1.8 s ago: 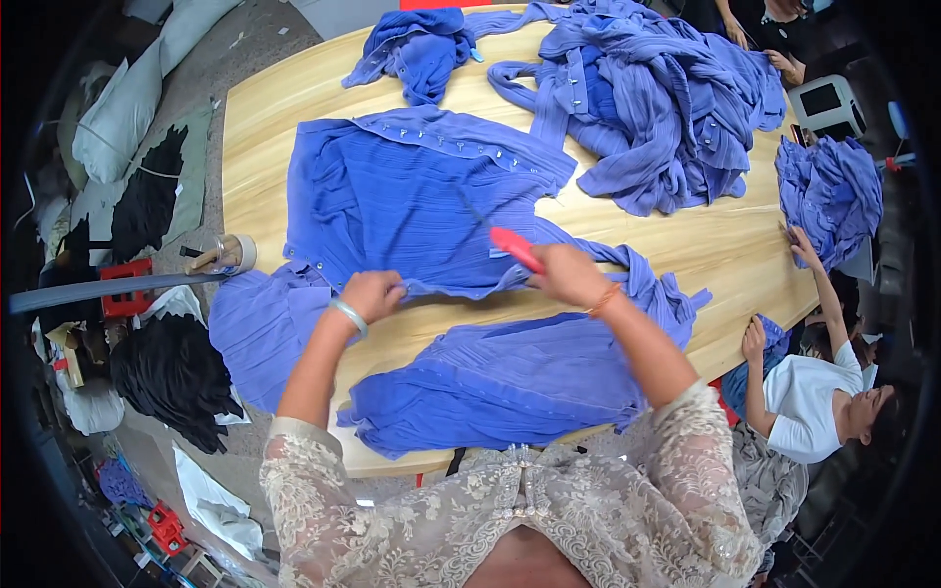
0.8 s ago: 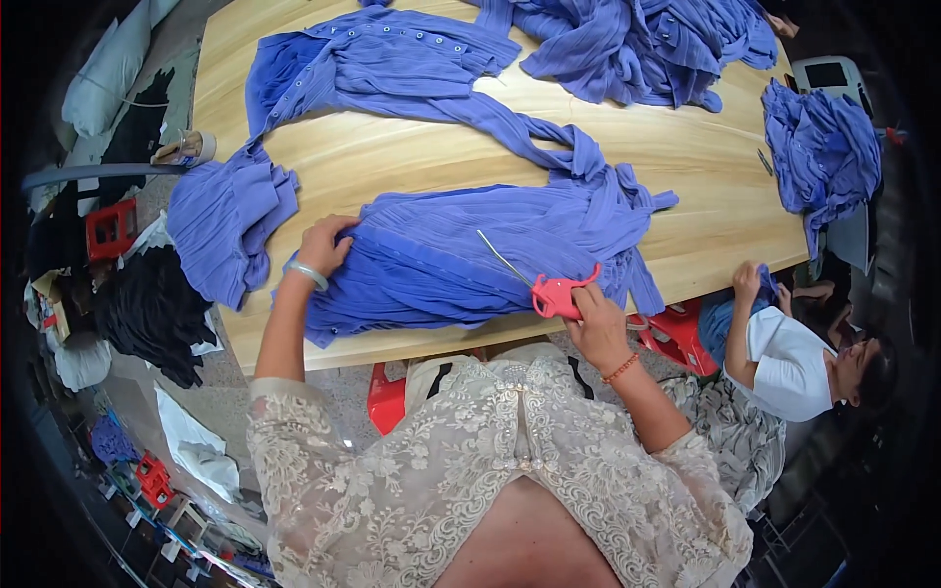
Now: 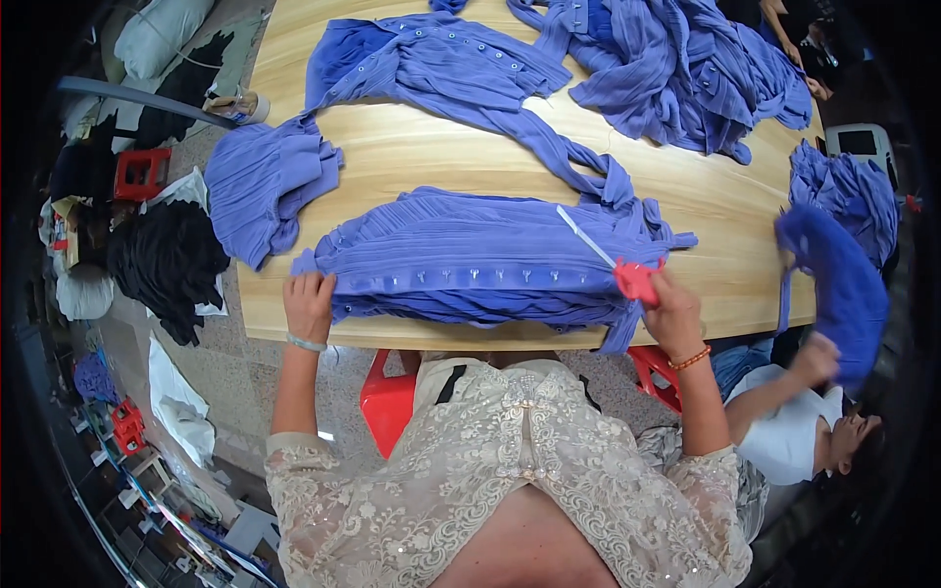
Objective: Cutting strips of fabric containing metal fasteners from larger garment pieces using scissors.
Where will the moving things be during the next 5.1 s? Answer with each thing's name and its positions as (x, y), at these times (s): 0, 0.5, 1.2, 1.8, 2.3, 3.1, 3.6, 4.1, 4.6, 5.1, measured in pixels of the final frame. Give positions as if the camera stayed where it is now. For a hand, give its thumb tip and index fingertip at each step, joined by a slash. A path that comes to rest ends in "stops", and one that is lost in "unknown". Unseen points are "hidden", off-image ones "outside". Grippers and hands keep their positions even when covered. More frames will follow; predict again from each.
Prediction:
red-handled scissors: (620, 270) (666, 308) (634, 330) (603, 315) (630, 326) (539, 292) (552, 299) (517, 287) (466, 267) (477, 274)
blue ribbed garment: (478, 253) (504, 262) (501, 259) (499, 257) (494, 254) (476, 248) (463, 247) (455, 252) (442, 248) (432, 252)
left hand: (322, 285)/(330, 270) (577, 339)/(598, 299) (586, 311)/(610, 294) (586, 310)/(609, 296) (558, 332)/(570, 286) (533, 333)/(541, 291) (510, 320)/(498, 278) (473, 309)/(451, 268) (476, 311)/(455, 271) (420, 286)/(396, 259)
right hand: (648, 298)/(653, 282) (686, 335)/(689, 312) (653, 355)/(663, 342) (621, 342)/(630, 325) (647, 352)/(643, 328) (567, 315)/(574, 297) (578, 321)/(566, 298) (539, 306)/(545, 286) (487, 287)/(494, 264) (495, 293)/(497, 272)

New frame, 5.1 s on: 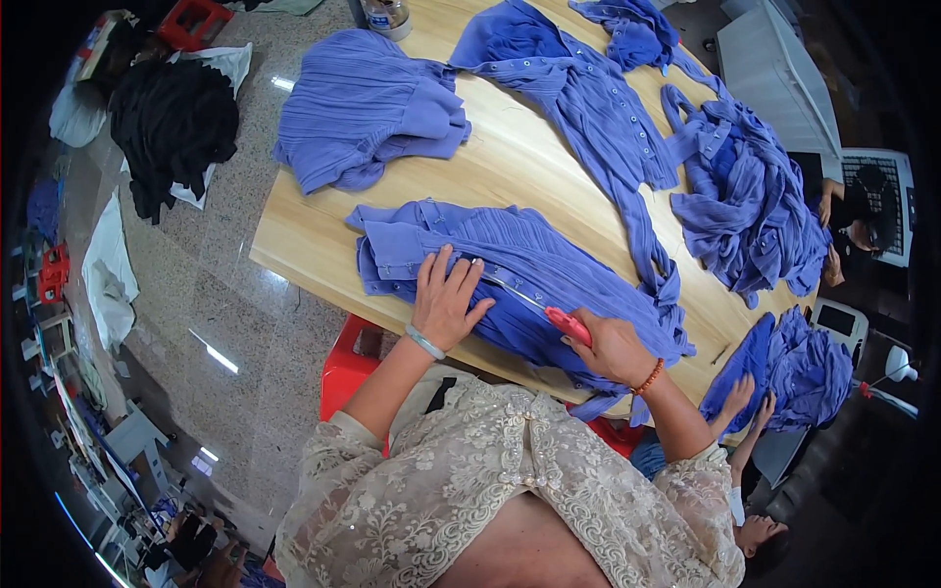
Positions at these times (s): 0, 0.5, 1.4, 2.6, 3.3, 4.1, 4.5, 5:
red-handled scissors: (556, 316) (471, 293) (560, 317) (573, 333) (566, 335) hidden hidden (644, 301)
blue ribbed garment: (522, 276) (528, 265) (517, 274) (503, 261) (503, 260) (430, 258) (601, 109) (578, 125)
left hand: (489, 300)/(478, 263) (470, 315)/(467, 277) (360, 283)/(369, 256) (359, 274)/(345, 267) (366, 283)/(364, 265) (344, 485)/(256, 423) outside (448, 227)/(451, 200)
right hand: (567, 340)/(573, 322) (497, 317)/(509, 296) (562, 341)/(577, 342) (573, 359)/(585, 362) (569, 362)/(579, 360) (553, 355)/(557, 334) (723, 301)/(726, 292) (633, 339)/(647, 317)

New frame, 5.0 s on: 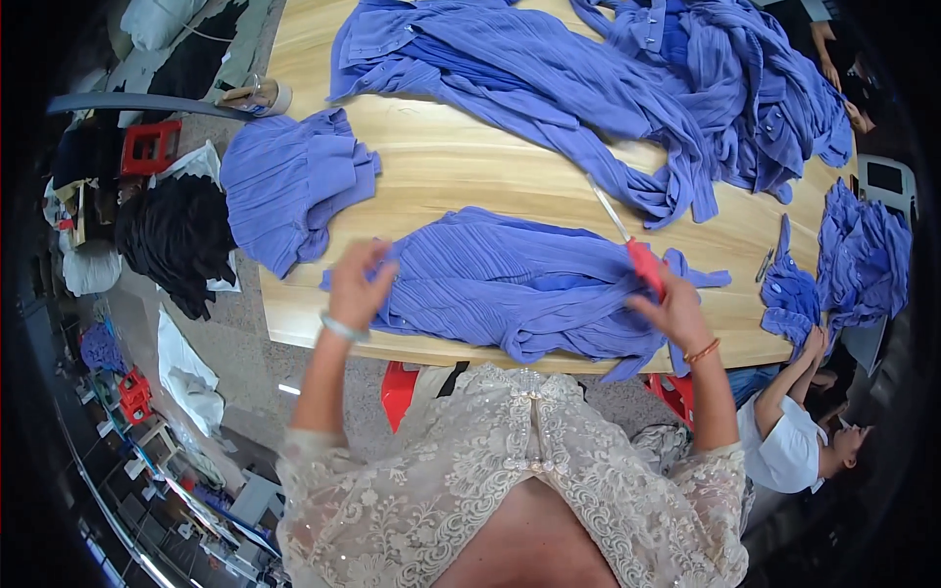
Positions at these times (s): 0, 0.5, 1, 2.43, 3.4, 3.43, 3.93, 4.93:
red-handled scissors: (635, 250) (612, 356) (615, 331) (562, 326) (725, 271) (721, 274) (712, 238) (671, 304)
blue ribbed garment: (507, 287) (519, 297) (519, 304) (549, 290) stops
left hand: (392, 263)/(384, 238) (426, 322)/(429, 315) (452, 339)/(453, 320) (555, 358)/(567, 349) (381, 283)/(390, 260) (380, 284)/(390, 261) (362, 287)/(375, 258) (346, 278)/(358, 249)
right hand: (634, 298)/(646, 267) (628, 391)/(635, 371) (626, 362)/(623, 351) (590, 362)/(582, 341) (722, 298)/(735, 287) (717, 302)/(728, 290) (694, 270)/(696, 256) (684, 330)/(689, 322)

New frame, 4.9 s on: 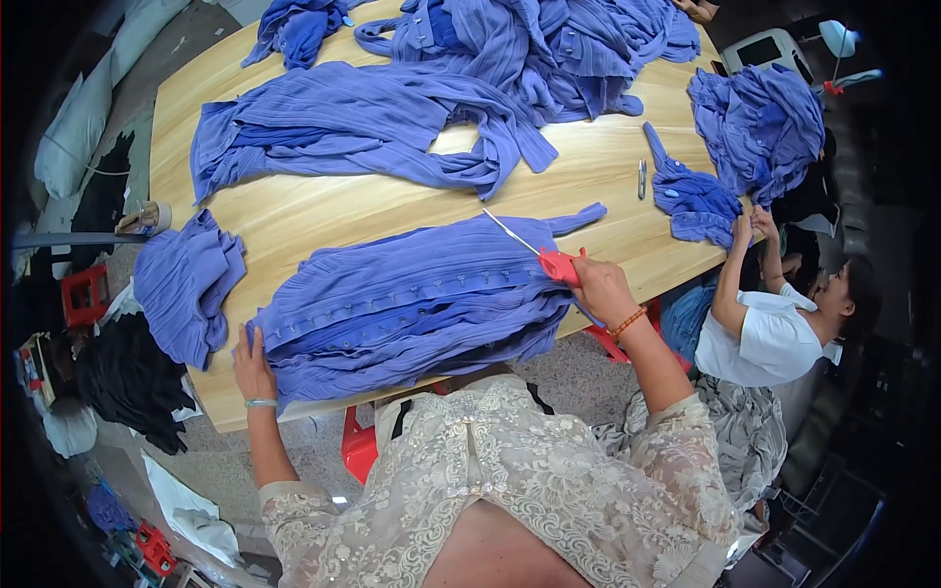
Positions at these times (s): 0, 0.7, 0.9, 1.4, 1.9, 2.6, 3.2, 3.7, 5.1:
red-handled scissors: (547, 260) (537, 304) (471, 313) (356, 325) (384, 327) (447, 313) (383, 313) (425, 327) (469, 305)
blue ribbed garment: (419, 297) (392, 308) (387, 313) (376, 319) (374, 318) (381, 309) (384, 307) stops
left hand: (257, 356)/(256, 327) (361, 333)/(329, 308) (345, 335)/(310, 313) (344, 339)/(313, 315) (341, 340)/(313, 317) (406, 325)/(367, 299) (408, 325)/(372, 301) (407, 334)/(372, 306) (450, 322)/(407, 290)
right hand: (574, 278)/(575, 268) (569, 315)/(545, 295) (511, 319)/(483, 303) (381, 336)/(380, 317) (405, 342)/(408, 318) (470, 329)/(464, 308) (414, 323)/(418, 304) (453, 338)/(446, 318) (490, 323)/(496, 306)

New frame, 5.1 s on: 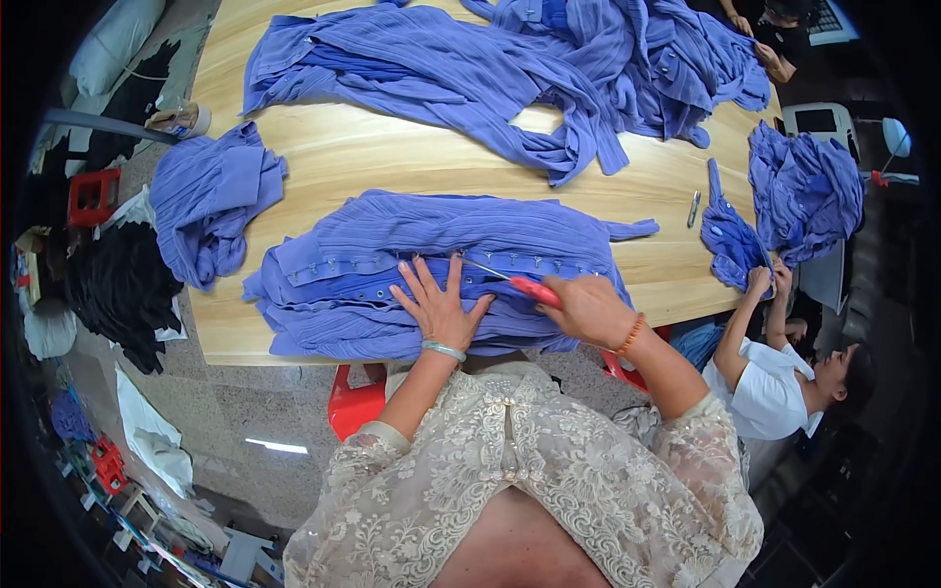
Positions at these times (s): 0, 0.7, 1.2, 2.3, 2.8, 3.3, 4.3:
red-handled scissors: (522, 285) (590, 314) (553, 300) (615, 342) (624, 332) (611, 319) (608, 310)
blue ribbed garment: (434, 268) (449, 270) (448, 270) (462, 265) (455, 265) (451, 265) (426, 273)
left hand: (490, 297)/(456, 254) (538, 318)/(526, 268) (525, 317)/(519, 266) (565, 328)/(579, 295) (568, 318)/(581, 287) (565, 317)/(579, 287) (536, 316)/(544, 289)
right hand: (540, 309)/(549, 293) (603, 337)/(604, 321) (570, 324)/(576, 308) (621, 363)/(623, 342) (629, 359)/(636, 339) (616, 343)/(624, 330) (612, 331)/(611, 311)

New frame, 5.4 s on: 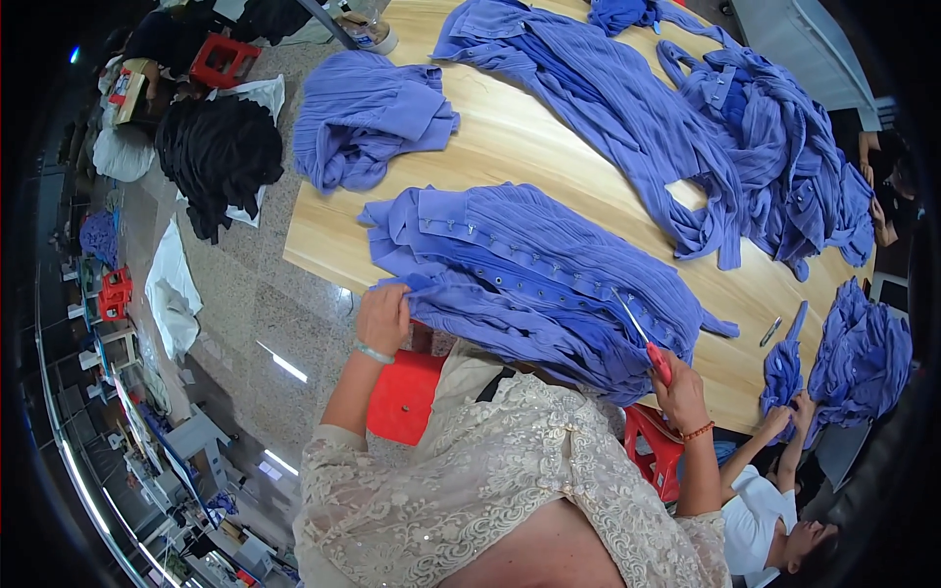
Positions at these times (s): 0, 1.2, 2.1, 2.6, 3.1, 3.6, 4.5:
red-handled scissors: (653, 353) (609, 368) (680, 311) (710, 281) (604, 352) (623, 374) (609, 285)
blue ribbed garment: (537, 282) (545, 278) (590, 157) (608, 96) stops
left hand: (407, 300)/(406, 287) (427, 211)/(425, 206) (375, 4)/(377, 1) (444, 128)/(442, 115) (401, 293)/(408, 270) (393, 305)/(400, 290) (456, 208)/(465, 193)
right hand: (654, 373)/(655, 356) (618, 388)/(615, 362) (692, 288)/(697, 276) (695, 301)/(698, 316) (612, 384)/(622, 364) (633, 402)/(636, 382) (609, 328)/(625, 308)

